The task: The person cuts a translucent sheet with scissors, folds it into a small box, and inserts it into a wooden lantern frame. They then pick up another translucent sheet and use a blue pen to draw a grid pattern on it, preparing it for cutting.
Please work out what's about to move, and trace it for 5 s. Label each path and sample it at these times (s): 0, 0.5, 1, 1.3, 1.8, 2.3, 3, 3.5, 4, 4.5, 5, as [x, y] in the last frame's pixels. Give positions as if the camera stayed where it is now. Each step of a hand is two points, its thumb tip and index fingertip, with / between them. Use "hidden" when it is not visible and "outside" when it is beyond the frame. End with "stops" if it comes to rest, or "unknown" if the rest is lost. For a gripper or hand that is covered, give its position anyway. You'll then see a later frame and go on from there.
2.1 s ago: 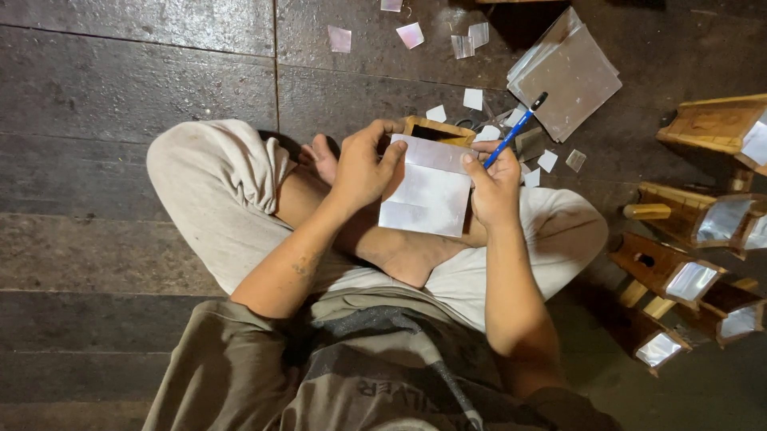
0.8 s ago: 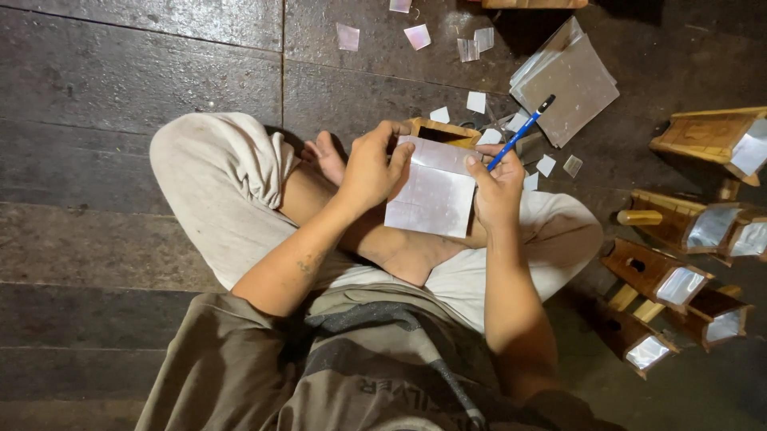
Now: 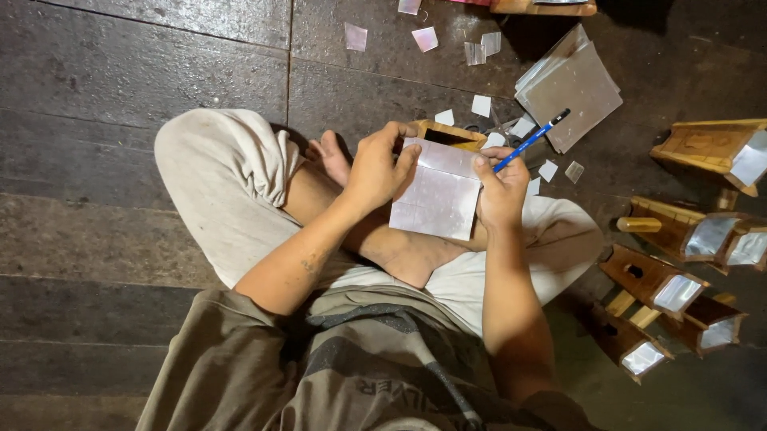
blue pen: [531, 140] [533, 141] [574, 163] [493, 176] [488, 172] [487, 170] [481, 169] [485, 169] [485, 169] [492, 165] [531, 193]
right hand: [478, 156]/[488, 151] [478, 156]/[488, 151] [542, 148]/[521, 144] [433, 150]/[452, 152] [435, 150]/[451, 152] [436, 146]/[450, 148] [434, 142]/[445, 145] [434, 144]/[446, 147] [434, 144]/[446, 148] [444, 143]/[456, 145] [483, 161]/[496, 171]

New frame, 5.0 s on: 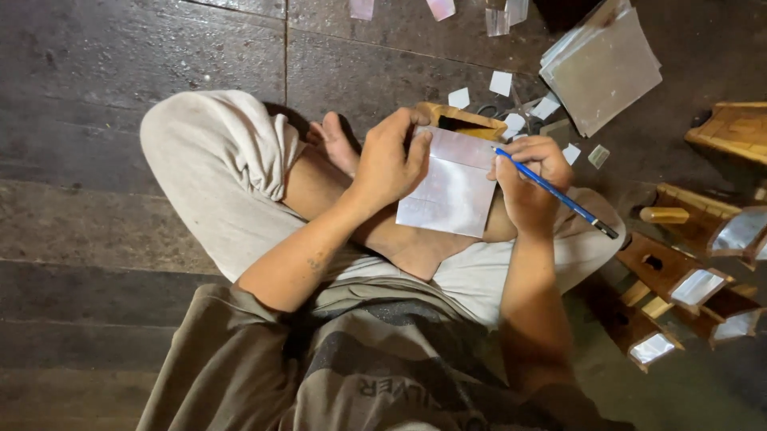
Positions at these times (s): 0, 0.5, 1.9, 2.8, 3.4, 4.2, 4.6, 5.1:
translucent square sheet with grid lines: [448, 182] [451, 182] [447, 181] [448, 183] [444, 184] [444, 184] [443, 182] [461, 171]
blue pen: [555, 192] [553, 189] [556, 180] [562, 188] [528, 172] [525, 172] [523, 169] [559, 233]
right hand: [502, 154]/[516, 166] [502, 150]/[515, 162] [501, 147]/[514, 155] [511, 148]/[525, 158] [475, 143]/[485, 149] [474, 144]/[483, 150] [474, 139]/[482, 145] [545, 197]/[541, 182]

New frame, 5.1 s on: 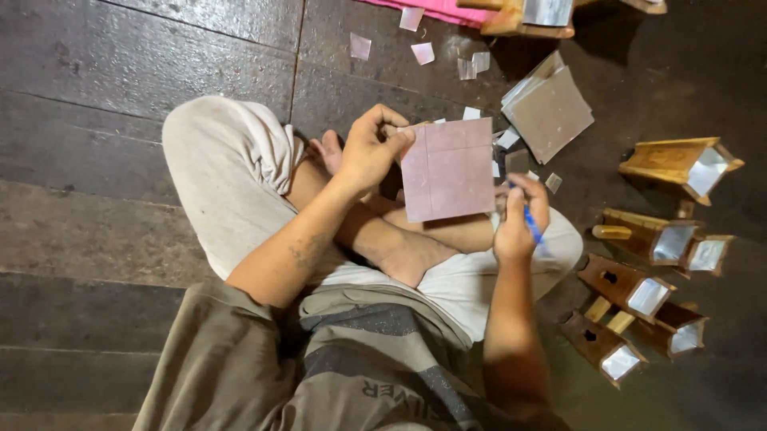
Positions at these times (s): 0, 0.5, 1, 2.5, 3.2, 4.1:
translucent square sheet with grid lines: [447, 169] [481, 200] [472, 198] [434, 173] [432, 180] [430, 185]
blue pen: [530, 220] [576, 283] [570, 266] [519, 184] [518, 185] [512, 184]
left hand: [409, 134]/[407, 126] [429, 172]/[416, 167] [432, 137]/[428, 129] [421, 149]/[419, 129] [410, 148]/[412, 125] [411, 146]/[415, 131]
right hand: [516, 190]/[512, 180] [527, 220]/[529, 211] [513, 209]/[520, 206] [466, 161]/[478, 147] [468, 163]/[475, 149] [462, 162]/[470, 152]

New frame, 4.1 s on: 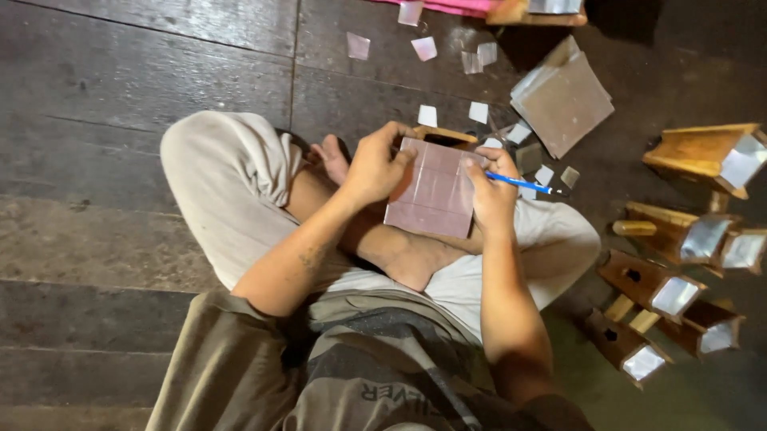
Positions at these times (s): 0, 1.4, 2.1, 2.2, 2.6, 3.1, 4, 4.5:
blue pen: [521, 183] [523, 182] [523, 184] [522, 184] [523, 186] [547, 194] [480, 169] [485, 169]
right hand: [468, 162]/[476, 151] [472, 158]/[475, 151] [470, 159]/[478, 151] [469, 159]/[476, 152] [470, 157]/[477, 152] [481, 148]/[492, 157] [431, 147]/[442, 151] [441, 142]/[451, 145]

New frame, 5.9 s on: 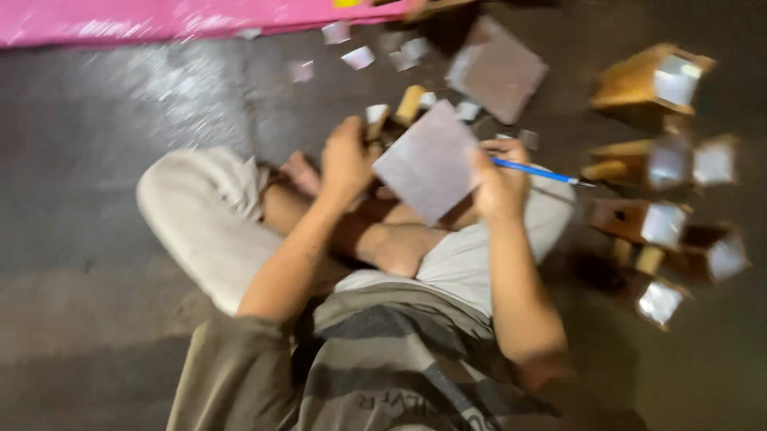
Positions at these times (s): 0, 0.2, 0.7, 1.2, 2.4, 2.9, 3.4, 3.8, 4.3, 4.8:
translucent square sheet with grid lines: [431, 162] [422, 167] [407, 171] [410, 165] [409, 165] [402, 183] [399, 180] stops
blue pen: [541, 172] [529, 153] [507, 137] [512, 145] [515, 150] [505, 174] [487, 174] [486, 158] stops
left hand: [374, 146]/[363, 137] [377, 160]/[362, 150] [378, 153]/[380, 120] [374, 148]/[372, 115] [348, 130]/[359, 114] [374, 169]/[371, 130] [372, 141]/[377, 110] [376, 144]/[371, 129] [371, 151]/[371, 137] [366, 142]/[370, 131]
right hand: [476, 150]/[487, 144] [461, 140]/[474, 135] [434, 138]/[450, 130] [442, 141]/[457, 129] [446, 144]/[460, 136] [443, 172]/[454, 156] [431, 175]/[440, 141] [432, 155]/[440, 142] stops

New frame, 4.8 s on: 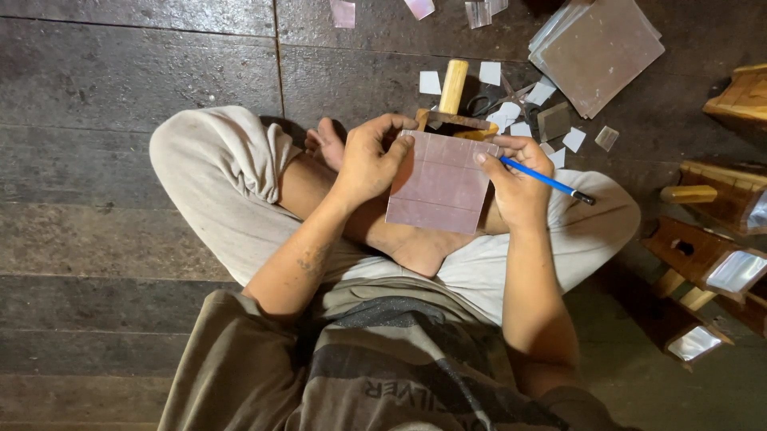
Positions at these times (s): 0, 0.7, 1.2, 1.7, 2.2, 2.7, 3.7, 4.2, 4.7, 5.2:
translucent square sheet with grid lines: [441, 181] [441, 180] [457, 165] [466, 173] [475, 176] [464, 176] [433, 146] [439, 155] [443, 160] [445, 161]
blue pen: [546, 180] [547, 180] [578, 203] [587, 208] [591, 194] [579, 185] [537, 189] [543, 177] [544, 171] [549, 162]
wooden lantern frame: [452, 125] [452, 125] [452, 125] [452, 125] [452, 125] [452, 125] [444, 100] stops
left hand: [408, 136]/[416, 123] [408, 135]/[416, 124] [401, 140]/[405, 131] [414, 190]/[402, 160] [429, 214]/[417, 186] [425, 194]/[402, 159] [396, 99]/[407, 84] [398, 110]/[412, 93] [403, 126]/[411, 100] [410, 129]/[408, 107]
right hand: [479, 157]/[495, 138] [480, 153]/[496, 138] [510, 168]/[524, 142] [510, 168]/[533, 143] [514, 151]/[533, 135] [501, 151]/[517, 141] [476, 152]/[502, 122] [482, 142]/[497, 110] [486, 135]/[499, 113] [485, 128]/[496, 106]

